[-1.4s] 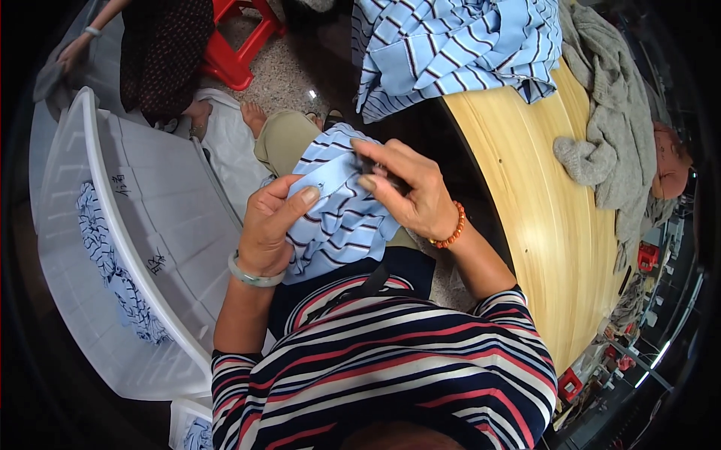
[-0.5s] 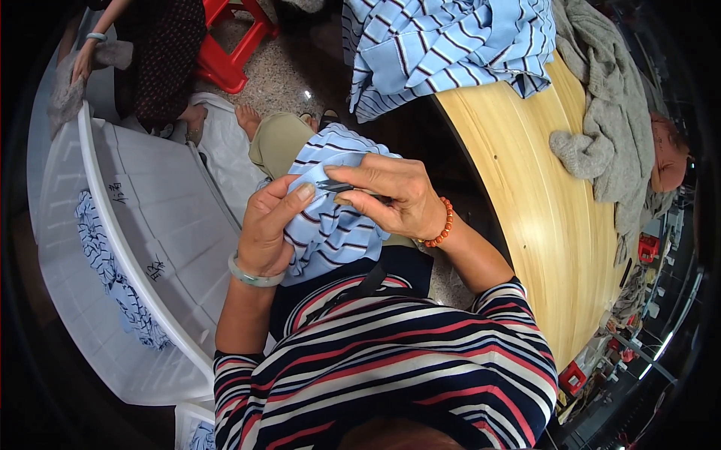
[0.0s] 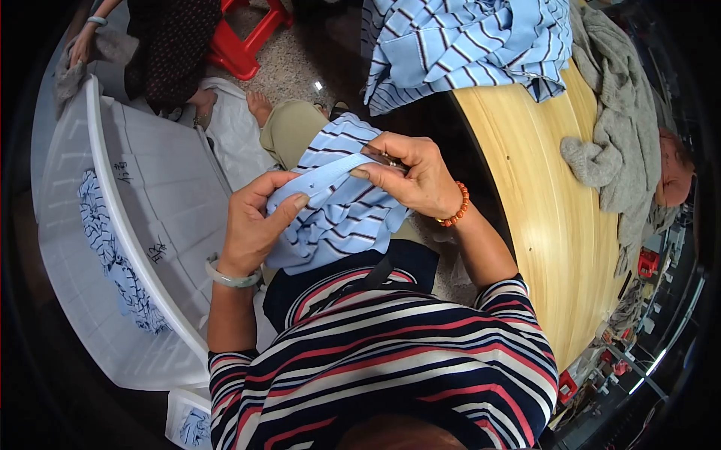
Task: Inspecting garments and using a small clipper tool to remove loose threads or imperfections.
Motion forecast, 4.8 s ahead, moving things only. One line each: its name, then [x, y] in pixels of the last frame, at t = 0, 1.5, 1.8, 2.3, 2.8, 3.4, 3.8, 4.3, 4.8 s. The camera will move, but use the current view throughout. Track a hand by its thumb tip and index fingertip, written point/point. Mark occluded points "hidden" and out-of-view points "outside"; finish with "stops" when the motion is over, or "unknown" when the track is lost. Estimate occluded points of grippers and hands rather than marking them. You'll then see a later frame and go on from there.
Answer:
small black thread snips: [384, 159] [349, 183] [349, 171] [359, 145] [327, 169] [341, 173] [368, 138] hidden hidden
light blue striped polo shirt: [336, 202] [329, 206] [329, 206] [323, 202] [315, 207] [313, 209] [321, 200] [364, 199] [447, 250]
left hand: [303, 197]/[303, 181] [296, 179]/[312, 170] [299, 178]/[317, 169] [294, 189]/[302, 177] [282, 181]/[298, 171] [290, 184]/[304, 171] [285, 179]/[295, 164] [321, 226]/[320, 209] [375, 243]/[383, 207]
right hand: [365, 175]/[364, 164] [345, 195]/[331, 165] [335, 190]/[324, 150] [341, 160]/[341, 148] [330, 185]/[310, 146] [336, 186]/[320, 154] [356, 161]/[352, 134] [373, 233]/[368, 205] [369, 243]/[356, 224]

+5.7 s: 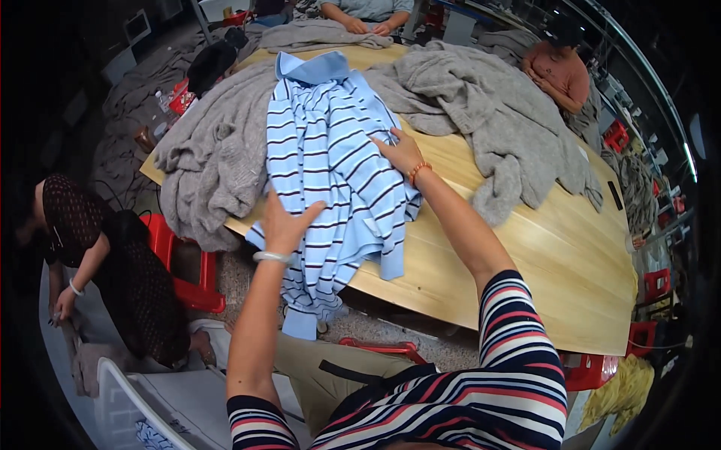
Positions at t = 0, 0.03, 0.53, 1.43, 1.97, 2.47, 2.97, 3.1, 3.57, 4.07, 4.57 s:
small black thread snips: [393, 139] [390, 142] [413, 168] [455, 221] [387, 244] [359, 284] [293, 341] [275, 355] [286, 343] [335, 274] hidden
light blue striped polo shirt: [332, 169] [331, 173] [453, 217] [493, 259] stops
pile of light blue striped shirts: [318, 283] [316, 283] [444, 314] hidden hidden hidden hidden hidden hidden hidden hidden
light blue striped polo shirt: hidden hidden hidden outside outside outside outside outside [232, 433] outside hidden
left hand: [318, 206]/[274, 182] [327, 206]/[282, 181] [479, 285]/[465, 259] [246, 379]/[226, 354] outside outside [273, 436]/outside [321, 421]/[311, 432] [235, 429]/[198, 417] outside unknown
right hand: [369, 133]/[391, 124] [368, 141]/[389, 130] [502, 206]/[502, 201] [454, 214]/[447, 208] [377, 244]/[371, 236] [349, 284]/[340, 282] [299, 328]/[297, 327] [283, 366]/[280, 368] [291, 354]/[289, 354] [335, 287]/[313, 276] [428, 175]/[409, 153]

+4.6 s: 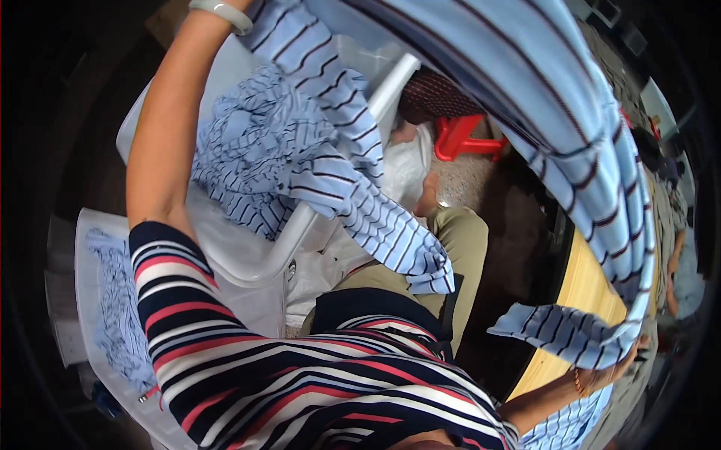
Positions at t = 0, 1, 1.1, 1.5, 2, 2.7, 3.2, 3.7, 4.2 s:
small black thread snips: hidden hidden [543, 384] [494, 326] [485, 287] [511, 316] [460, 314] [445, 320] [476, 330]
light blue striped polo shirt: [541, 90] [529, 285] [517, 275] [470, 257] [467, 263] [503, 265] [461, 267] [479, 268] [482, 280]
right hand: [629, 352]/[638, 339] [552, 375]/[548, 369] [523, 384]/[518, 376] [485, 320]/[488, 313] [475, 278]/[472, 277] [502, 306]/[511, 298] [456, 314]/[460, 306] [446, 320]/[445, 305] [468, 325]/[478, 311]

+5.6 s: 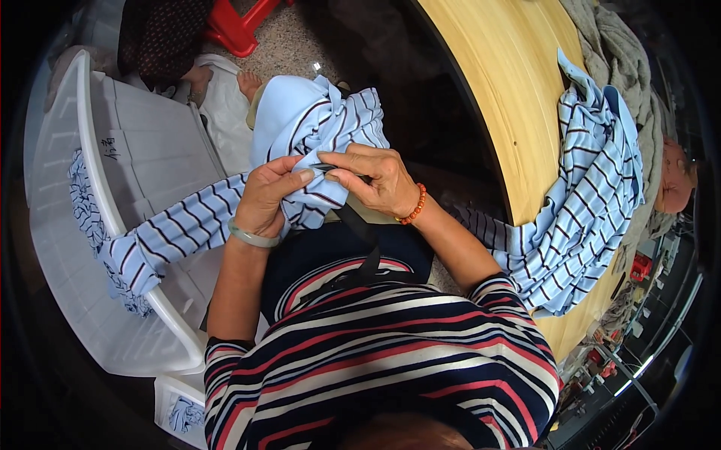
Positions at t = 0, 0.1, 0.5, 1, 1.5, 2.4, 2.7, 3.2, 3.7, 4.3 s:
small black thread snips: [336, 170] [341, 168] [342, 165] [342, 165] [344, 169] [347, 167] [350, 165] [327, 162] [350, 152] [327, 186]
light blue striped polo shirt: [313, 137] [314, 136] [314, 135] [314, 134] [313, 134] [315, 133] [315, 130] [331, 132] [308, 142] [303, 142]
left hand: [306, 175]/[311, 162] [307, 175]/[311, 162] [308, 174]/[311, 160] [309, 173]/[313, 159] [310, 171]/[315, 158] [312, 171]/[316, 158] [314, 167]/[319, 154] [293, 192]/[297, 175] [299, 191]/[305, 178] [292, 198]/[300, 186]
right hand: [337, 178]/[327, 156] [341, 177]/[331, 156] [342, 172]/[331, 151] [345, 172]/[334, 153] [347, 174]/[335, 155] [346, 173]/[335, 155] [351, 168]/[339, 151] [322, 187]/[327, 166] [337, 167]/[333, 160] [329, 196]/[313, 170]

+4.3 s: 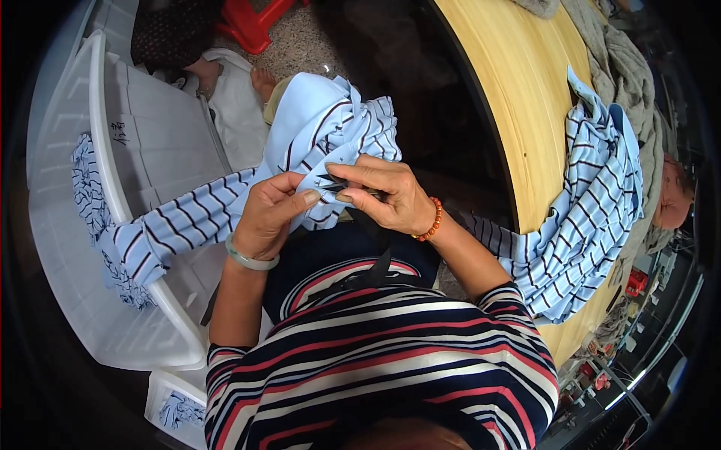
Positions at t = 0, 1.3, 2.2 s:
small black thread snips: [347, 186] [351, 182] [354, 172]

